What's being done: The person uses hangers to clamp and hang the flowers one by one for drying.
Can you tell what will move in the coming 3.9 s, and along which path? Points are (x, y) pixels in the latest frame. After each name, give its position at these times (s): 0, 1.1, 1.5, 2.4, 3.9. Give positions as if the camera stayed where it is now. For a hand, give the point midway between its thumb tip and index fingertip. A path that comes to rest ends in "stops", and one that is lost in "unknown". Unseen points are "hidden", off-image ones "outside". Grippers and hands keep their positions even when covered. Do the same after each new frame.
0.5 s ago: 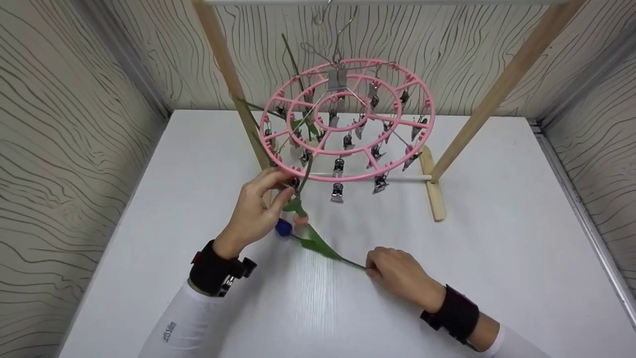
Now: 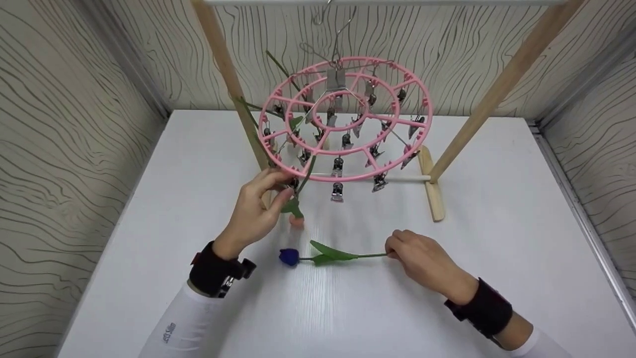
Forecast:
dark blue artificial flower with green stem: hidden (359, 249) (363, 246) (367, 241) (390, 233)

